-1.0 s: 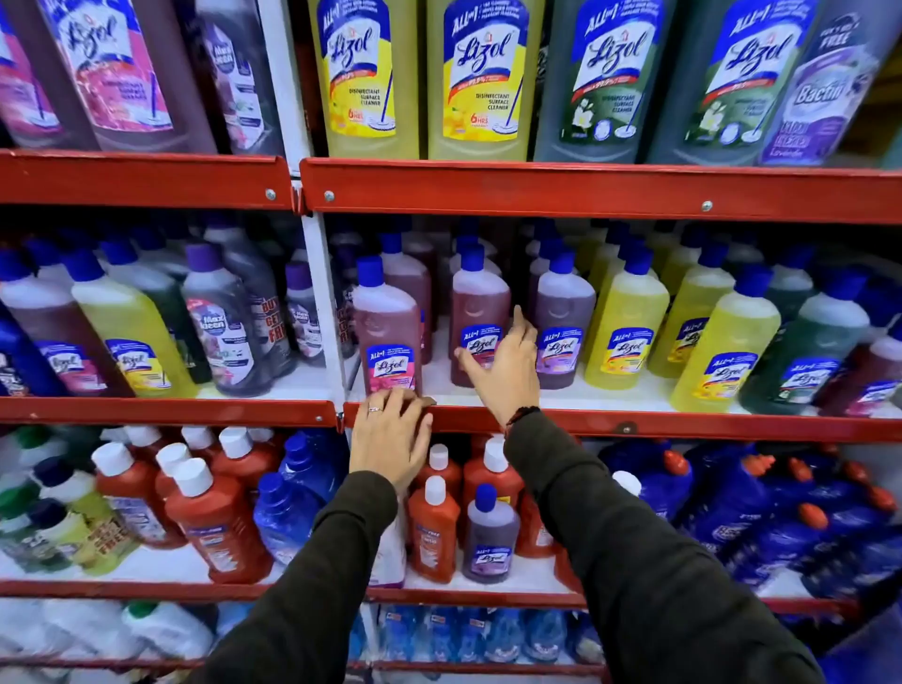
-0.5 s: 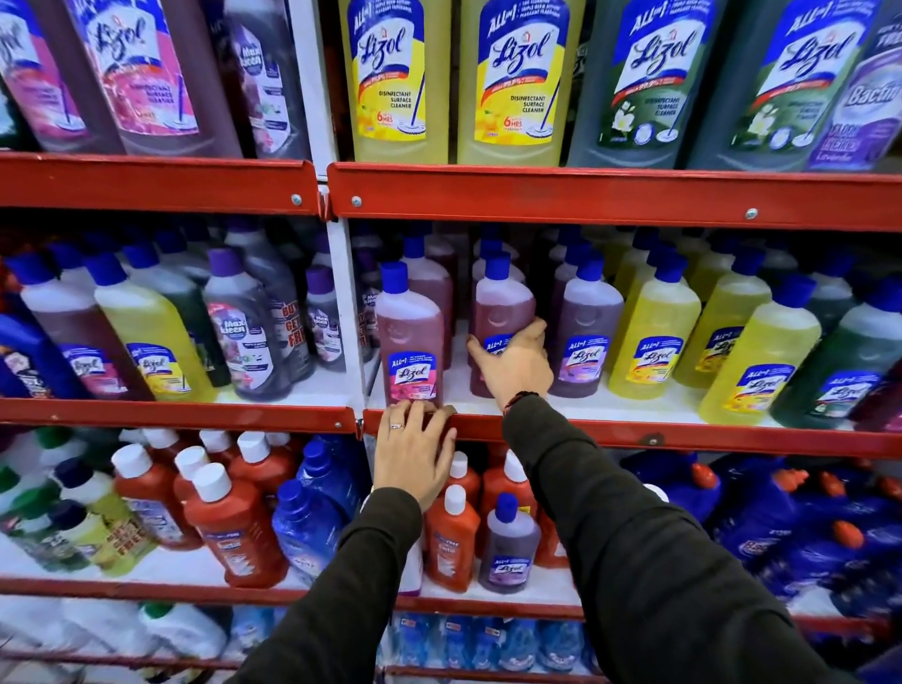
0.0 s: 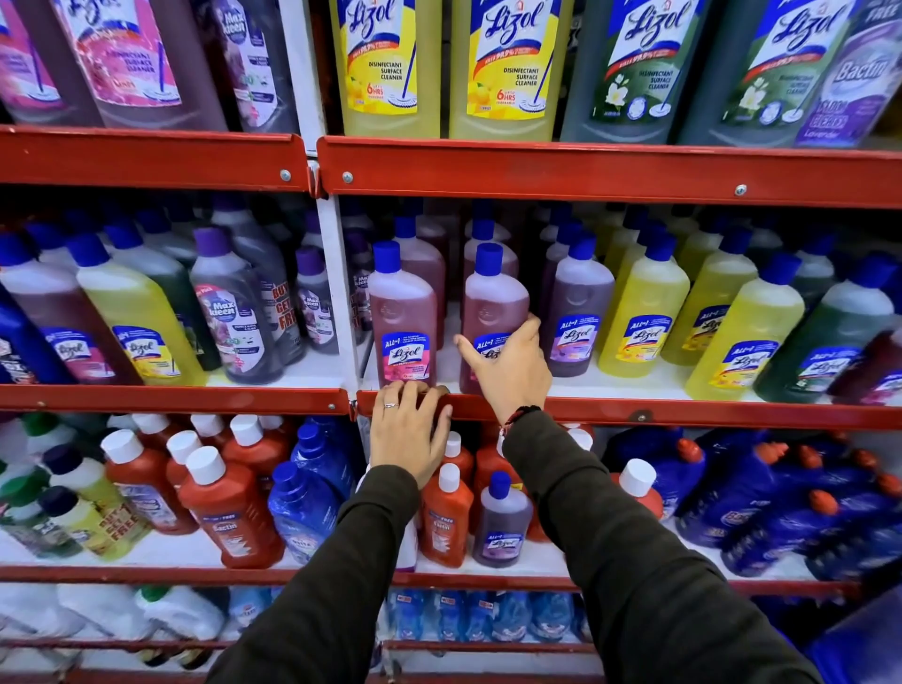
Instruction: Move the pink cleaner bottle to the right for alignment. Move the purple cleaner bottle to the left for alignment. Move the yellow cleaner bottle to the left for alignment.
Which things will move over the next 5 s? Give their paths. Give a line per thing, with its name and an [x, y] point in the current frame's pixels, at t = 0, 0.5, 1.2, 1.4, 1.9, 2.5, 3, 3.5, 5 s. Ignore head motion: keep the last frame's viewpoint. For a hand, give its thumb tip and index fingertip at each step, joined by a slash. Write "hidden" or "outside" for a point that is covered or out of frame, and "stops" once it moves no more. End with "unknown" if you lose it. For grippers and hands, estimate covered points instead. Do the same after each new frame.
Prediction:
purple Lizol bottle with blue cap: [578, 309] [578, 309] [579, 316] [579, 323] stops
yellow Lizol bottle with blue cap: [644, 309] [644, 309] [644, 309] [644, 309] [644, 309] [647, 305] [659, 324] [620, 322] [671, 329]
left hand: [442, 410]/[431, 404] [446, 409]/[431, 404] [449, 408]/[430, 406] [450, 407]/[431, 406] [449, 405]/[429, 407] [450, 404]/[431, 406] [443, 398]/[428, 401] [554, 395]/[549, 369] [672, 347]/[632, 323]
right hand: [456, 334]/[516, 324] [565, 311]/[610, 305] [543, 328]/[602, 316] [544, 336]/[603, 323] [591, 327]/[638, 311] [607, 332]/[677, 321] [619, 349]/[683, 335] [659, 325]/[654, 321] [699, 364]/[687, 335]

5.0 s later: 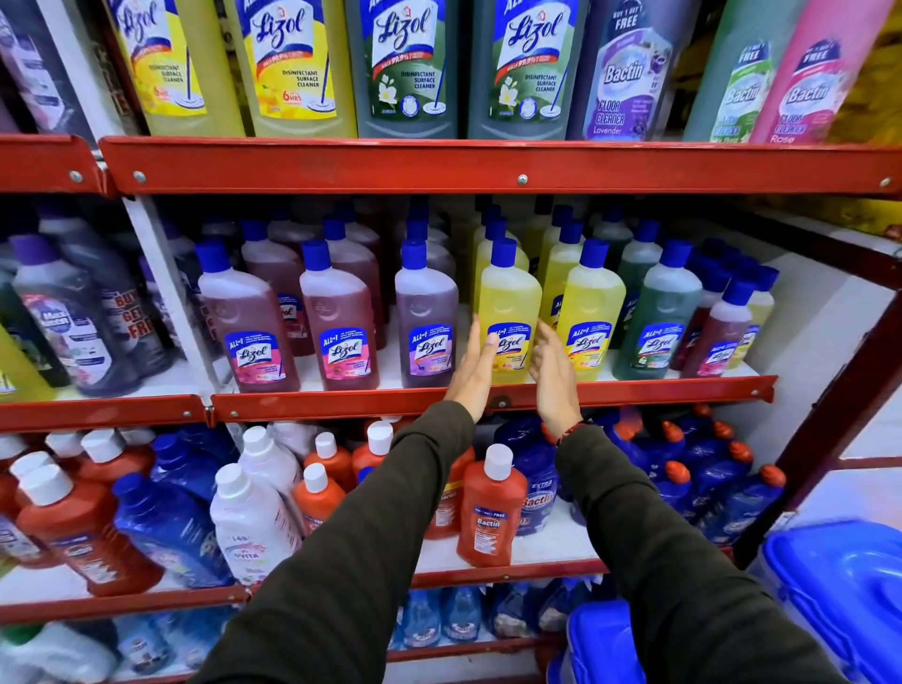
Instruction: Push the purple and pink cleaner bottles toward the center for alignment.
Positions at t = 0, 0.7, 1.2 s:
left hand: [497, 329]/[479, 313] [402, 328]/[393, 308] [404, 322]/[406, 311]
right hand: [535, 347]/[533, 321] [454, 341]/[456, 316] [463, 346]/[460, 320]

